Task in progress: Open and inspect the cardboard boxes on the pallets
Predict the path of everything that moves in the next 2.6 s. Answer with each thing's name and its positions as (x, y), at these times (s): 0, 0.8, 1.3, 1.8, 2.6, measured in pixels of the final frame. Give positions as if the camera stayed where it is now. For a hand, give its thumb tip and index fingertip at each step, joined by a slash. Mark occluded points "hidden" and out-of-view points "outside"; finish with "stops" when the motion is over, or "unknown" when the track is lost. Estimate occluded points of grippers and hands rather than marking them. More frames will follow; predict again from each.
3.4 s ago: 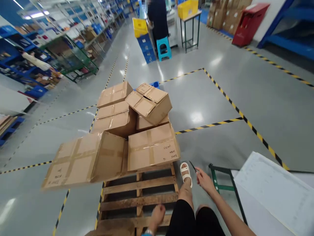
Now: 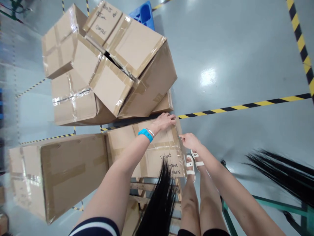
red-handled cutting knife: (182, 137) (182, 139) (182, 144) (210, 159) (117, 147)
left hand: (171, 123)/(173, 125) (177, 134)/(178, 137) (179, 136)/(177, 138) (178, 142)/(181, 139) (122, 164)/(123, 162)
right hand: (183, 139)/(178, 138) (184, 139)/(181, 142) (184, 148)/(183, 149) (211, 158)/(208, 163) (116, 151)/(119, 151)

